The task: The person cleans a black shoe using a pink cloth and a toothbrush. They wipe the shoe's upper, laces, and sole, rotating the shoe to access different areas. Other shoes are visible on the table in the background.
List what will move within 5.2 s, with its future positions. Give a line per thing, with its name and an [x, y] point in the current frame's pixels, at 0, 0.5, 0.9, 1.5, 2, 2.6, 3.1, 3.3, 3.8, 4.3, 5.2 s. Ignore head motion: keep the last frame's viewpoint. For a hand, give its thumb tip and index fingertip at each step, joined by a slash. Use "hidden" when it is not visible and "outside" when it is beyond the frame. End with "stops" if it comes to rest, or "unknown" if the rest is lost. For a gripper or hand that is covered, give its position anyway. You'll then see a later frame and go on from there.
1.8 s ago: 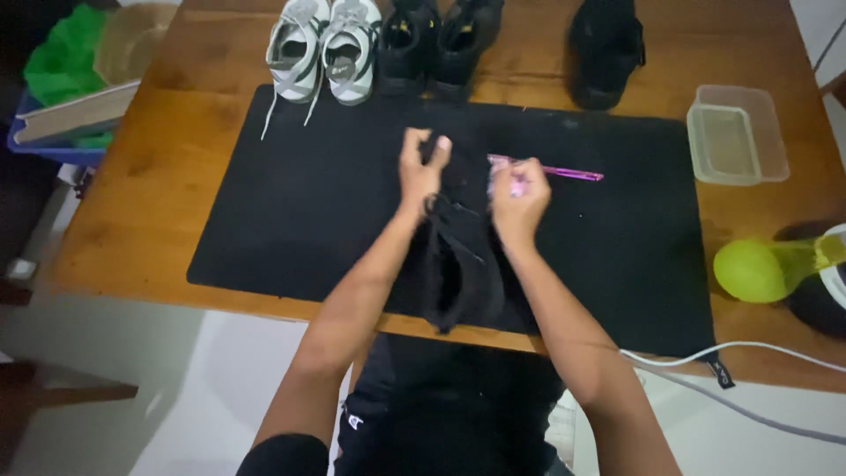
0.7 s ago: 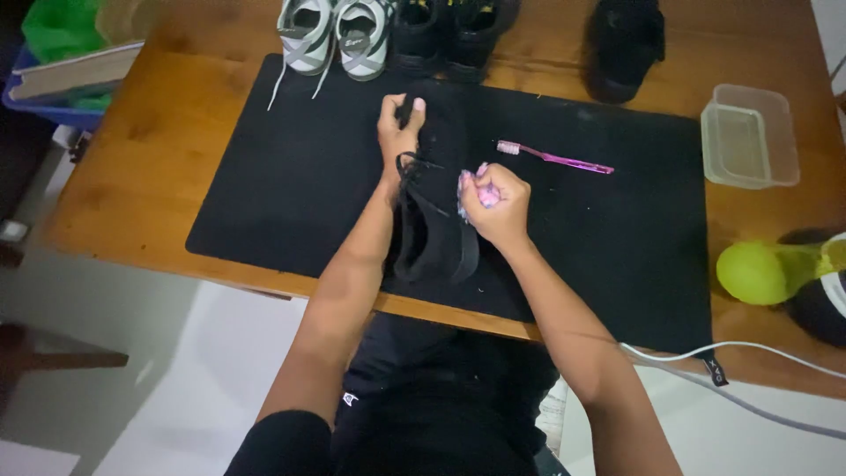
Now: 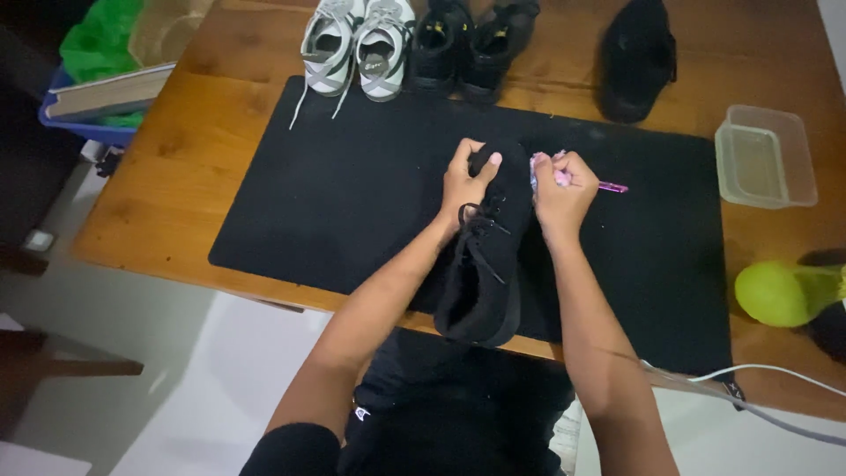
black lace-up sneaker: [486, 245] [475, 239] [466, 231] [471, 226] [468, 225] [474, 223] [469, 223] [485, 217] [504, 210] [497, 190] [499, 196]
pink patterned cloth: [553, 172] [528, 177] [507, 216] [505, 306] [496, 272] [553, 269] [524, 318] [552, 317] [577, 306] [519, 208] [565, 267]
left hand: [495, 151]/[485, 145] [471, 146]/[459, 144] [453, 145]/[442, 148] [460, 145]/[449, 149] [463, 145]/[452, 149] [459, 146]/[449, 143] [439, 136]/[448, 131] [442, 149]/[452, 123] [495, 177]/[455, 106] [503, 168]/[451, 105] [489, 158]/[417, 118]
right hand: [544, 154]/[545, 179] [516, 161]/[518, 185] [496, 197]/[507, 226] [501, 291]/[511, 315] [487, 246]/[496, 266] [552, 245]/[556, 259] [495, 306]/[521, 284] [542, 296]/[557, 279] [589, 279]/[605, 281] [515, 180]/[526, 194] [549, 242]/[565, 250]

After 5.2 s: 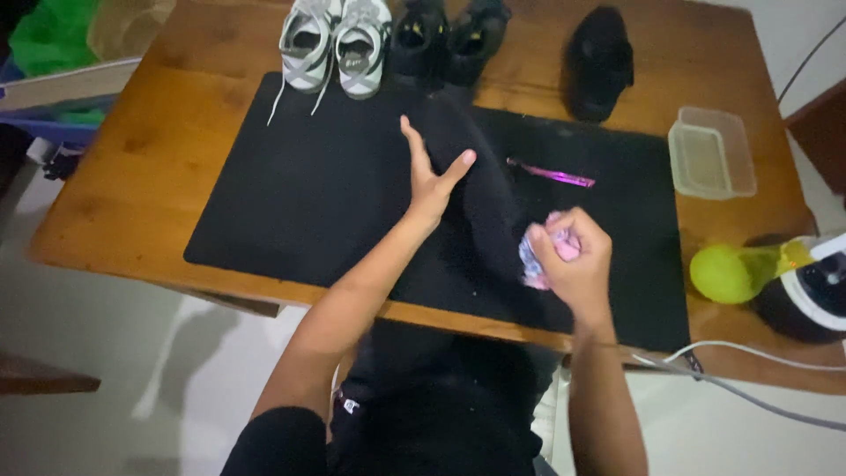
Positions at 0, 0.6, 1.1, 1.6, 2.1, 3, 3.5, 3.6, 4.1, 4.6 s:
black lace-up sneaker: [482, 188] [483, 194] [479, 195] [477, 187] [482, 192] [483, 197] [470, 227] [466, 228] [458, 210] [458, 217]
pink patterned cloth: [547, 251] [513, 228] [519, 197] [528, 219] [517, 207] [507, 260] [498, 150] [491, 156] [480, 254] [469, 148]
left hand: [473, 151]/[403, 114] [485, 157]/[402, 117] [496, 171]/[415, 109] [500, 173]/[414, 112] [496, 171]/[423, 115] [455, 184]/[434, 114] [470, 194]/[483, 122] [470, 188]/[478, 122] [454, 149]/[453, 117] [454, 149]/[455, 120]
right hand: [532, 228]/[547, 235] [503, 198]/[521, 215] [509, 180]/[525, 169] [523, 219]/[523, 205] [504, 210]/[511, 182] [511, 248]/[509, 247] [521, 136]/[506, 129] [502, 138]/[494, 135] [473, 239]/[477, 241] [469, 130]/[472, 136]

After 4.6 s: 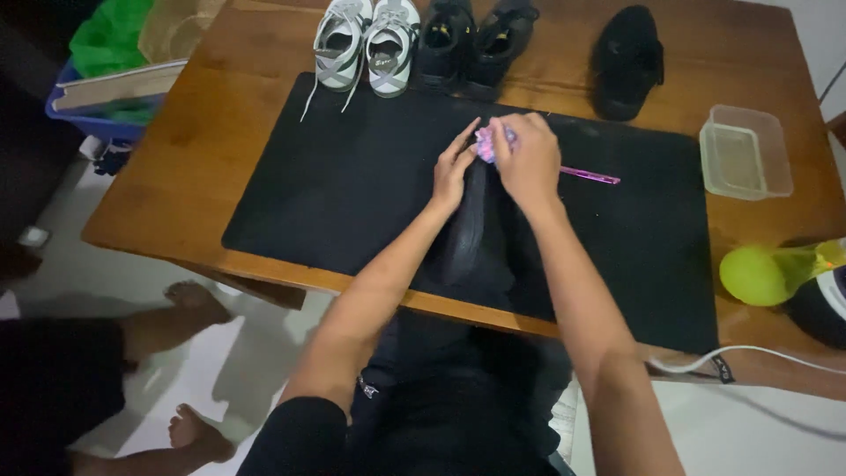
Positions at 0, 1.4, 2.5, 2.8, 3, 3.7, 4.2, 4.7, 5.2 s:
black lace-up sneaker: [478, 212] [480, 221] [469, 226] [469, 223] [471, 219] [467, 225] [472, 223] [477, 224] [479, 226]
pink patterned cloth: [492, 143] [505, 174] [496, 200] [499, 195] [510, 140] [487, 223] [495, 202] [511, 166] [520, 175]
left hand: [476, 144]/[479, 117] [484, 145]/[477, 125] [493, 157]/[479, 140] [491, 156]/[477, 136] [492, 156]/[479, 134] [488, 151]/[479, 127] [487, 149]/[475, 132] [487, 150]/[470, 141] [491, 148]/[471, 139]
right hand: [491, 125]/[495, 131] [489, 160]/[498, 154] [489, 181]/[493, 182] [490, 176]/[495, 176] [501, 128]/[510, 128] [481, 205]/[486, 207] [489, 187]/[495, 190] [490, 160]/[502, 163] [502, 162]/[512, 165]

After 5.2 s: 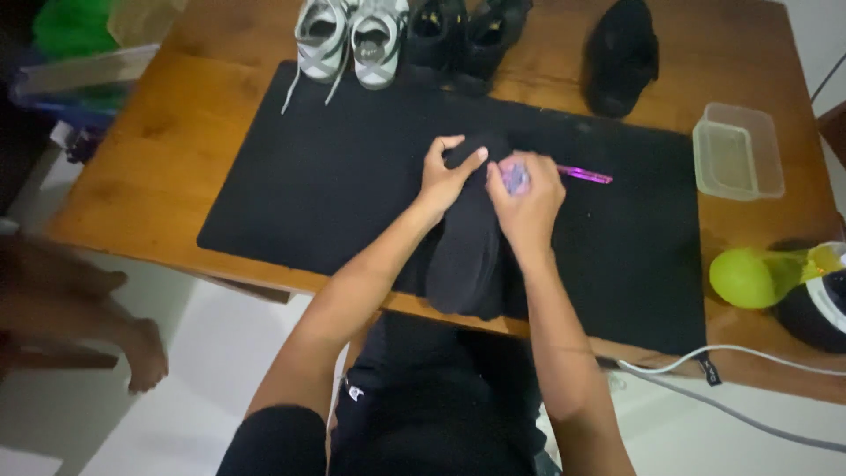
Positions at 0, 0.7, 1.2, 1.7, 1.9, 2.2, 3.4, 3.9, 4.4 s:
pink patterned cloth: [513, 177] [476, 285] [507, 198] [484, 284] [484, 267] [512, 182] [512, 214] [502, 234] [499, 243]
left hand: [483, 147]/[462, 136] [482, 147]/[468, 139] [483, 152]/[468, 142] [484, 152]/[469, 144] [488, 152]/[475, 143] [488, 156]/[477, 146] [493, 158]/[477, 148] [495, 157]/[487, 154] [494, 157]/[485, 155]
right hand: [495, 163]/[505, 167] [464, 265]/[469, 270] [494, 183]/[500, 186] [467, 267]/[473, 270] [467, 251]/[479, 262] [493, 172]/[509, 181] [499, 192]/[519, 213] [488, 216]/[509, 239] [486, 218]/[508, 240]

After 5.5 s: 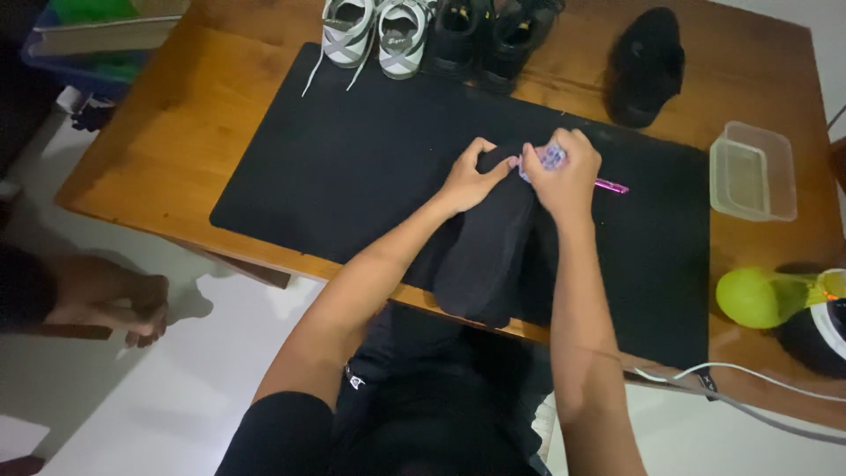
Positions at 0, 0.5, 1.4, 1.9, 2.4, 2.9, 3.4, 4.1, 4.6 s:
pink patterned cloth: [545, 159] [526, 231] [500, 288] [537, 208] [507, 280] [517, 252] [561, 175] [542, 195] [514, 269]
left hand: [517, 159]/[501, 157] [520, 167]/[507, 164] [521, 167]/[508, 162] [524, 169]/[511, 163] [526, 166]/[515, 159] [527, 165]/[522, 154] [527, 162]/[521, 146] [527, 161]/[513, 148] [525, 163]/[512, 154]
right hand: [527, 148]/[550, 163] [515, 209]/[531, 229] [495, 260]/[509, 289] [535, 187]/[545, 210] [501, 258]/[515, 286] [521, 224]/[529, 256] [560, 154]/[564, 179] [539, 178]/[548, 199] [511, 244]/[523, 271]

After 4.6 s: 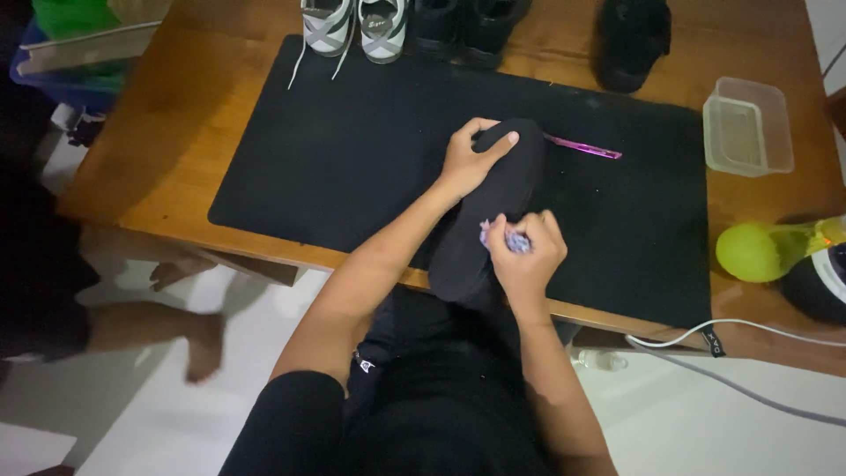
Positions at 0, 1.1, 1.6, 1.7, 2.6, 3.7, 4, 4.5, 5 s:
black lace-up sneaker: [486, 209] [499, 193] [470, 216] [466, 217] [471, 219] [467, 221] [463, 217] [467, 224] [471, 224]
pink patterned cloth: [509, 239] [566, 168] [503, 206] [498, 207] [521, 170] [525, 158] [505, 198] [523, 158] [493, 248]
left hand: [515, 134]/[502, 127] [484, 130]/[497, 86] [507, 141]/[486, 115] [508, 143]/[502, 118] [502, 128]/[505, 117] [499, 128]/[503, 118] [499, 129]/[505, 117] [501, 132]/[510, 119] [515, 148]/[523, 133]
right hand: [505, 215]/[518, 241] [562, 141]/[571, 165] [494, 183]/[506, 199] [487, 184]/[501, 201] [521, 153]/[527, 166] [521, 146]/[525, 162] [505, 177]/[511, 195] [522, 140]/[529, 158] [488, 223]/[498, 244]

